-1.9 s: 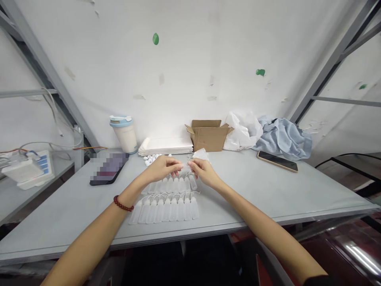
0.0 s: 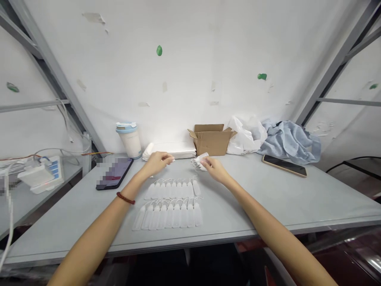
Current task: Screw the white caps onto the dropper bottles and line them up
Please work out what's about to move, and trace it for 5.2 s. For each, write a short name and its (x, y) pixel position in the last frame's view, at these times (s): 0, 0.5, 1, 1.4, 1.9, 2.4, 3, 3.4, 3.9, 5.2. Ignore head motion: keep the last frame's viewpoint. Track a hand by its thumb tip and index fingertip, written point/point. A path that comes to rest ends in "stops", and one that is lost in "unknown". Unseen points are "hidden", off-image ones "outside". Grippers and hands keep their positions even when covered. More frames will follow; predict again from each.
translucent dropper bottle: (196, 188) (196, 188) (196, 188) (196, 184) (196, 170) (189, 168) (194, 169) (195, 170) (195, 164) (192, 164)
small white cap: hidden hidden (158, 168) (172, 160) (176, 162) (182, 162) (181, 158) (184, 160) (185, 168) (186, 165)
left hand: (174, 160)/(174, 164) (149, 177)/(153, 177) (159, 172)/(155, 176) (171, 164)/(169, 166) (177, 163)/(176, 162) (183, 162)/(182, 161) (181, 158)/(180, 156) (185, 161)/(182, 159) (185, 166)/(187, 164) (187, 167)/(192, 156)
right hand: (200, 161)/(200, 167) (205, 166)/(203, 162) (197, 180)/(202, 184) (198, 186)/(206, 189) (195, 174)/(198, 177) (187, 173)/(185, 166) (191, 171)/(187, 159) (193, 170)/(189, 162) (197, 165)/(194, 158) (196, 164)/(191, 156)

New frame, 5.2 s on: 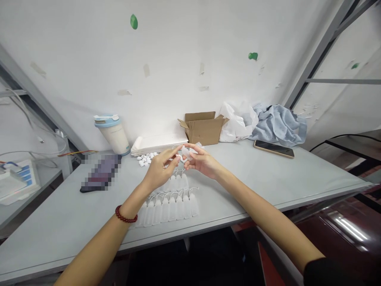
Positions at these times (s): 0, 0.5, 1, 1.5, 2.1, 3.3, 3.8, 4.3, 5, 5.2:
translucent dropper bottle: (185, 154) (184, 155) (180, 156) (180, 159) (181, 160) (183, 159) (183, 159) (183, 164) stops
left hand: (180, 158)/(184, 146) (179, 163)/(187, 154) (177, 157)/(179, 152) (176, 154)/(178, 156) (179, 158)/(179, 160) (183, 162)/(183, 162) (179, 159)/(179, 155) (184, 166)/(181, 166) (184, 165)/(182, 170) (184, 166)/(184, 168)
right hand: (189, 154)/(184, 146) (188, 155)/(182, 149) (186, 157)/(181, 151) (185, 159)/(179, 156) (184, 160)/(180, 157) (183, 159)/(180, 157) (185, 155)/(186, 159) (180, 160)/(187, 164) stops

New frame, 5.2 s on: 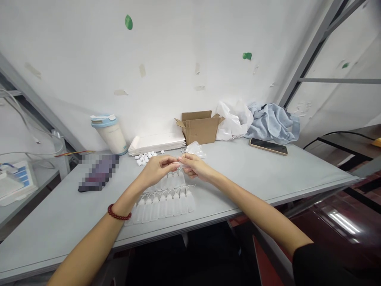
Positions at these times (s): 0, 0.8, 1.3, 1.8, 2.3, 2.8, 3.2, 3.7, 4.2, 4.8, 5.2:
translucent dropper bottle: (181, 163) (179, 163) (181, 162) (181, 162) (179, 164) (181, 164) (181, 161) (194, 151) (196, 151) hidden hidden
left hand: (180, 164)/(180, 167) (180, 162)/(175, 172) (179, 165)/(175, 170) (178, 165)/(172, 174) (178, 166)/(171, 177) (175, 169)/(173, 172) (174, 165)/(172, 162) (151, 156)/(152, 159) (153, 158)/(155, 154) (155, 161)/(160, 161) (162, 160)/(163, 158)
right hand: (177, 157)/(185, 163) (179, 157)/(180, 159) (181, 154)/(185, 161) (180, 154)/(182, 160) (181, 157)/(179, 160) (179, 155)/(184, 162) (184, 150)/(186, 157) (197, 153)/(197, 150) (197, 153)/(197, 151) (179, 180)/(189, 180) (182, 177)/(193, 178)

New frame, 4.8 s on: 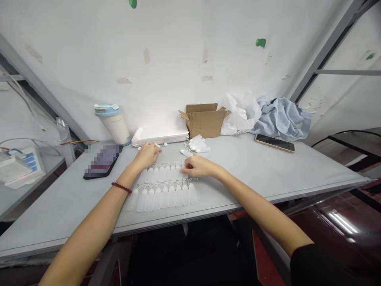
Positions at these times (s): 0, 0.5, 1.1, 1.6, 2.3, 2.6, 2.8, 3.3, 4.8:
translucent dropper bottle: (184, 171) (186, 171) (184, 153) (182, 153) (182, 156) (182, 155) (182, 154) (183, 153) (186, 152)
small white cap: hidden (165, 144) (172, 151) (174, 149) (176, 153) (176, 154) (174, 152) (174, 151) (180, 148)
left hand: (157, 153)/(162, 153) (164, 152)/(165, 150) (173, 151)/(174, 152) (176, 148)/(175, 149) (178, 155)/(177, 153) (178, 152)/(175, 152) (177, 149)/(169, 150) (178, 148)/(173, 155) unknown
right hand: (182, 172)/(191, 173) (184, 169)/(195, 171) (183, 157)/(189, 157) (181, 157)/(186, 155) (180, 159)/(183, 157) (180, 157)/(184, 155) (180, 157)/(183, 155) (181, 156)/(183, 154) (182, 155)/(185, 153)

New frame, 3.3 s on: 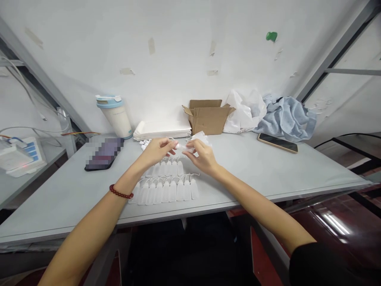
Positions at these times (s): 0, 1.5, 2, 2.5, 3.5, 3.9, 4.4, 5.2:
translucent dropper bottle: (186, 149) (188, 148) (185, 148) (193, 149) (187, 152) (189, 150) (186, 146) (196, 140)
small white cap: (177, 146) (182, 144) (180, 145) (180, 147) (181, 150) (182, 150) (180, 146) (189, 139)
right hand: (183, 151)/(185, 149) (184, 151)/(188, 149) (186, 150)/(189, 149) (186, 150)/(189, 149) (186, 153)/(186, 155) (186, 145)/(194, 153) (185, 149)/(187, 145) (194, 139)/(196, 140)

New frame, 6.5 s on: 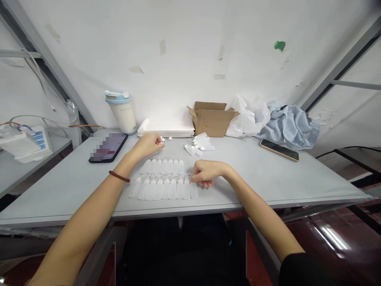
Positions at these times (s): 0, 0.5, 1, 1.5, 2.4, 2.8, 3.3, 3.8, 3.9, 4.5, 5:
translucent dropper bottle: (194, 189) (201, 183) (195, 159) (189, 159) (190, 152) (189, 153) (190, 155) (193, 153) (192, 153) (193, 153) (188, 152)
small white cap: (163, 140) (166, 142) (178, 150) (182, 148) (184, 148) (184, 149) (185, 151) (187, 152) (187, 153) (188, 153) (184, 151)
left hand: (163, 144)/(161, 145) (169, 144)/(163, 148) (182, 147)/(179, 153) (184, 147)/(184, 151) (187, 149)/(186, 148) (185, 150)/(185, 147) (187, 153)/(186, 152) (188, 155)/(186, 150) (188, 155)/(187, 150) (190, 156)/(189, 152) (189, 148)/(182, 158)
right hand: (193, 182)/(202, 185) (200, 182)/(209, 184) (199, 162)/(198, 163) (192, 163)/(190, 161) (192, 159)/(191, 163) (192, 160)/(192, 165) (194, 163)/(203, 162) (195, 158)/(203, 159) (195, 158)/(202, 160) (194, 157)/(202, 159) (187, 153)/(195, 156)

